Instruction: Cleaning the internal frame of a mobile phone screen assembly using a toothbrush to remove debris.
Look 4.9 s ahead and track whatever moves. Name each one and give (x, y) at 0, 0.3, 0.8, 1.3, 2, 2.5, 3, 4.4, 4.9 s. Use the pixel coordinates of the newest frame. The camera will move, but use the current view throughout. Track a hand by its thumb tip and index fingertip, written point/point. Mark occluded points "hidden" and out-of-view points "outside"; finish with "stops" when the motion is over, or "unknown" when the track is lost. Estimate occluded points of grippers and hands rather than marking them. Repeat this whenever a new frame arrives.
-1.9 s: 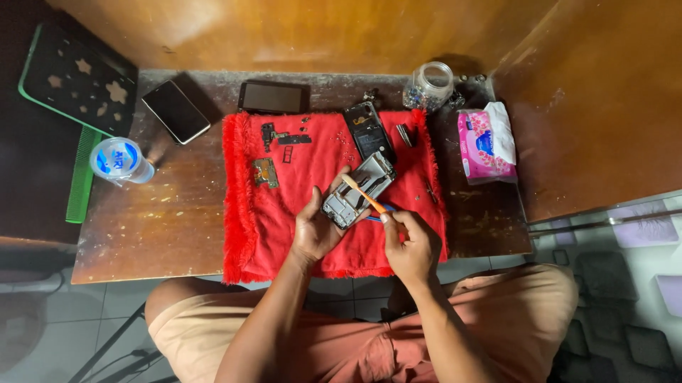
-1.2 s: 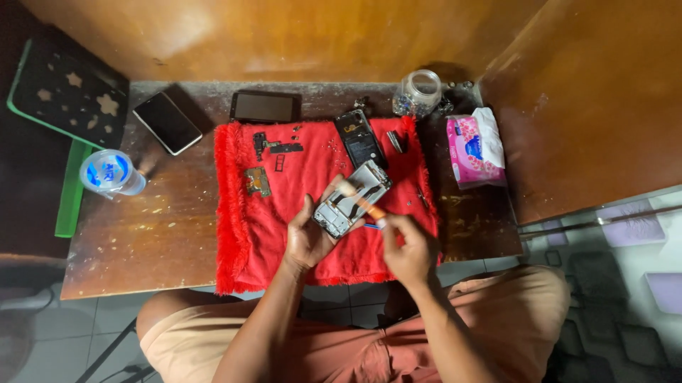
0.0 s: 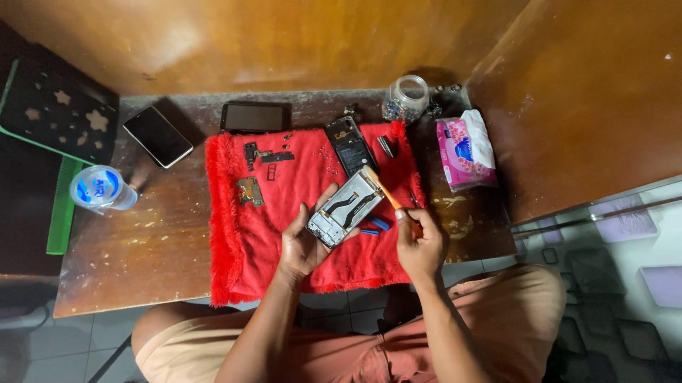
silver phone screen frame: (346, 209) (345, 207) (341, 205) (347, 208) (340, 208) (336, 208) (329, 205) (339, 203) (340, 203)
orange toothbrush: (390, 198) (385, 202) (384, 203) (383, 208) (378, 197) (367, 200) (341, 210) (358, 201) (361, 200)
left hand: (301, 202)/(335, 185) (302, 201)/(333, 183) (301, 202)/(330, 183) (314, 212)/(334, 185) (312, 227)/(327, 185) (316, 239)/(321, 188) (306, 205)/(317, 179) (328, 218)/(323, 186) (328, 218)/(324, 183)
right hand: (398, 215)/(399, 220) (390, 215)/(390, 221) (391, 220)/(393, 224) (385, 223)/(385, 228) (383, 214)/(382, 222) (377, 220)/(377, 227) (349, 226)/(352, 234) (367, 219)/(366, 225) (370, 217)/(370, 225)

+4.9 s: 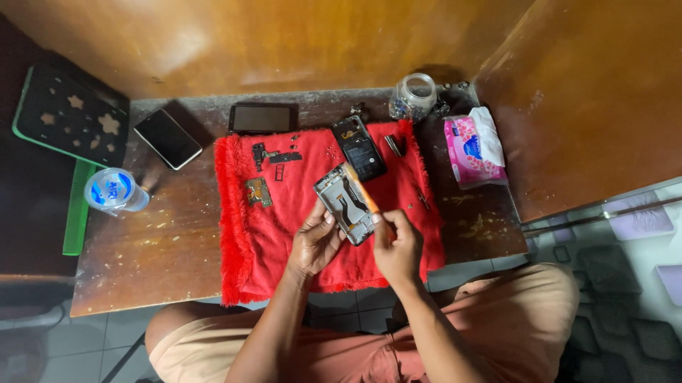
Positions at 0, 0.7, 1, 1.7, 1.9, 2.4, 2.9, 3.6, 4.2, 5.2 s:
silver phone screen frame: (346, 203) (348, 206) (346, 206) (348, 204) (351, 207) (344, 216) (325, 226) (323, 229) (317, 229) (324, 223)
orange toothbrush: (368, 200) (361, 204) (360, 203) (352, 217) (364, 206) (387, 204) (372, 216) (370, 219) (373, 222) (385, 212)
left hand: (335, 218)/(330, 183) (336, 219)/(333, 189) (335, 219)/(331, 189) (336, 218)/(332, 186) (338, 220)/(335, 191) (346, 213)/(340, 193) (345, 216)/(333, 208) (341, 222)/(332, 213) (334, 219)/(325, 210) (335, 214)/(313, 183)
right hand: (376, 217)/(377, 224) (370, 223)/(367, 227) (371, 222)/(367, 227) (363, 230)/(361, 236) (373, 225)/(370, 230) (396, 214)/(393, 219) (381, 225)/(381, 231) (381, 228)/(382, 232) (384, 229)/(386, 235) (396, 218)/(400, 229)

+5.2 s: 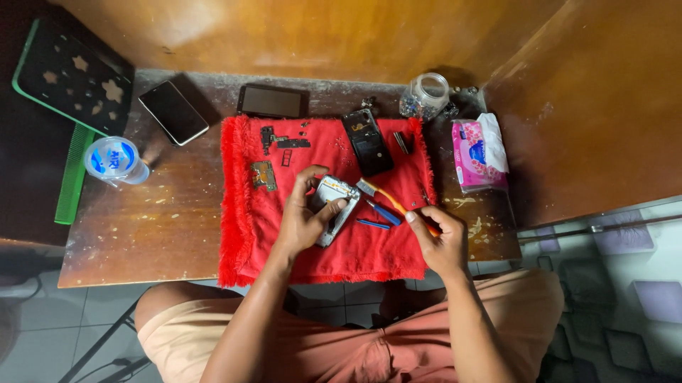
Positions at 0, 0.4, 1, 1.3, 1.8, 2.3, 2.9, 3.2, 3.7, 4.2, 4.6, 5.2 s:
silver phone screen frame: (334, 211) (335, 209) (333, 211) (335, 211) (334, 211) (333, 212) (330, 208) (332, 207) (329, 206) (318, 203) (328, 207) (336, 201)
orange toothbrush: (395, 205) (391, 209) (382, 212) (384, 220) (385, 220) (380, 216) (387, 212) (389, 205) (377, 212) (386, 199) (354, 173) (345, 155)
left hand: (345, 203)/(325, 170) (341, 200)/(350, 195) (348, 203)/(345, 196) (347, 204)/(337, 196) (345, 208)/(314, 195) (347, 206)/(317, 194) (344, 202)/(314, 191) (344, 199)/(342, 188) (339, 196)/(335, 185) (331, 187)/(294, 163) (324, 184)/(312, 179) (316, 201)/(318, 192)
right hand: (407, 212)/(409, 223) (401, 215)/(403, 227) (397, 222)/(397, 228) (395, 230)/(400, 232) (393, 231)/(395, 233) (389, 226)/(392, 227) (400, 223)/(402, 227) (398, 214)/(399, 223) (389, 225)/(391, 229) (393, 218)/(392, 219) (335, 204)/(346, 196) (339, 183)/(347, 168)

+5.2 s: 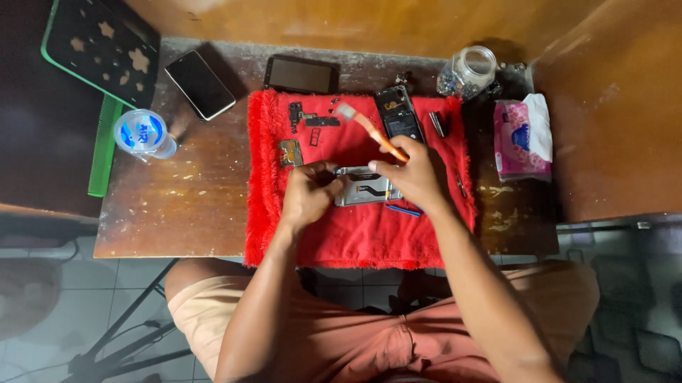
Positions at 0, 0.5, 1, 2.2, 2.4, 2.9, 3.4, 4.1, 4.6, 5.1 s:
silver phone screen frame: (365, 185) (361, 175) (362, 173) (370, 157) (372, 160) (366, 164) (369, 172) (368, 181) (371, 188) (368, 188)
orange toothbrush: (377, 136) (367, 204) (372, 198) (371, 197) (378, 188) (369, 192) (371, 195) (372, 198) (378, 198) (381, 197)
left hand: (345, 185)/(347, 175) (334, 173)/(334, 172) (335, 174)/(335, 172) (340, 164)/(339, 163) (342, 166)/(341, 167) (336, 169)/(336, 166) (339, 175)/(330, 150) (341, 179)/(337, 160) stops
right hand: (369, 166)/(378, 150) (377, 224)/(379, 220) (377, 216)/(381, 213) (383, 215)/(383, 205) (387, 201)/(384, 187) (385, 209)/(379, 197) (386, 209)/(382, 197) (388, 215)/(384, 203) (398, 213)/(391, 202) (396, 212)/(390, 200)

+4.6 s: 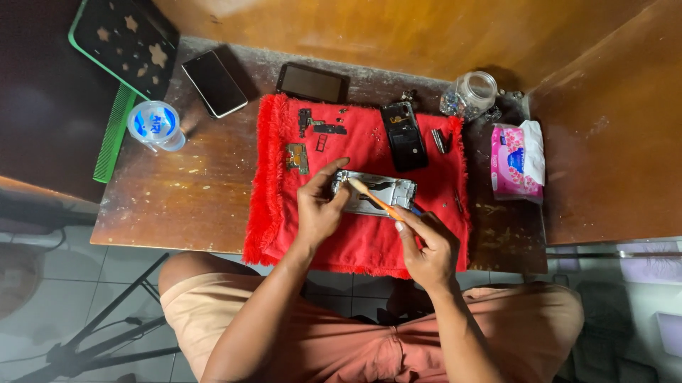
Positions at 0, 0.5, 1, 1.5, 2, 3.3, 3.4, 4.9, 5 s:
silver phone screen frame: (374, 195) (373, 195) (374, 196) (373, 197) (360, 203) (358, 208) (360, 208) (356, 197) (356, 197)
left hand: (347, 190)/(347, 165) (346, 189)/(348, 163) (346, 188)/(334, 168) (346, 185)/(332, 169) (350, 178)/(348, 157) (353, 182)/(348, 161) (354, 183)/(349, 162) (367, 181)/(350, 162) (366, 180)/(351, 161)

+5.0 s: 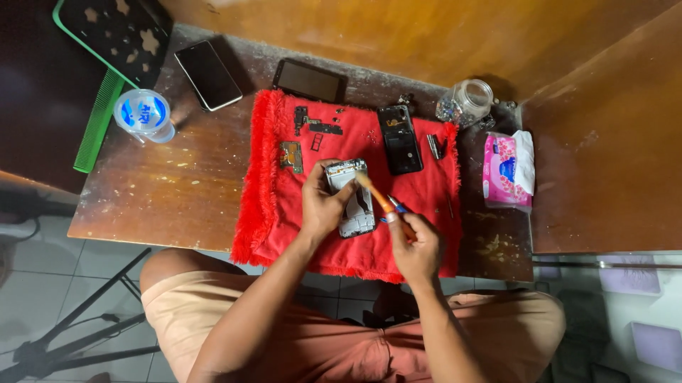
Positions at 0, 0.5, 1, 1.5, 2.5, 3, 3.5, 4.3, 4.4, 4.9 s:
orange toothbrush: (384, 203) (379, 204) (392, 195) (373, 200) (387, 192) (385, 194) (357, 213) (371, 202) (377, 199) (391, 203)
left hand: (363, 182)/(348, 161) (361, 184)/(348, 163) (365, 188)/(352, 162) (361, 195)/(355, 154) (354, 195)/(353, 151) (345, 199)/(352, 151) (322, 181)/(344, 145) (327, 185)/(348, 142) (327, 183)/(349, 141) (331, 181)/(348, 138)
right hand: (388, 218)/(391, 224) (383, 218)/(386, 225) (395, 208)/(395, 215) (378, 215)/(379, 225) (388, 210)/(387, 216) (388, 212)/(385, 220) (366, 226)/(369, 237) (378, 214)/(380, 227) (385, 215)/(385, 231) (393, 219)/(393, 228)

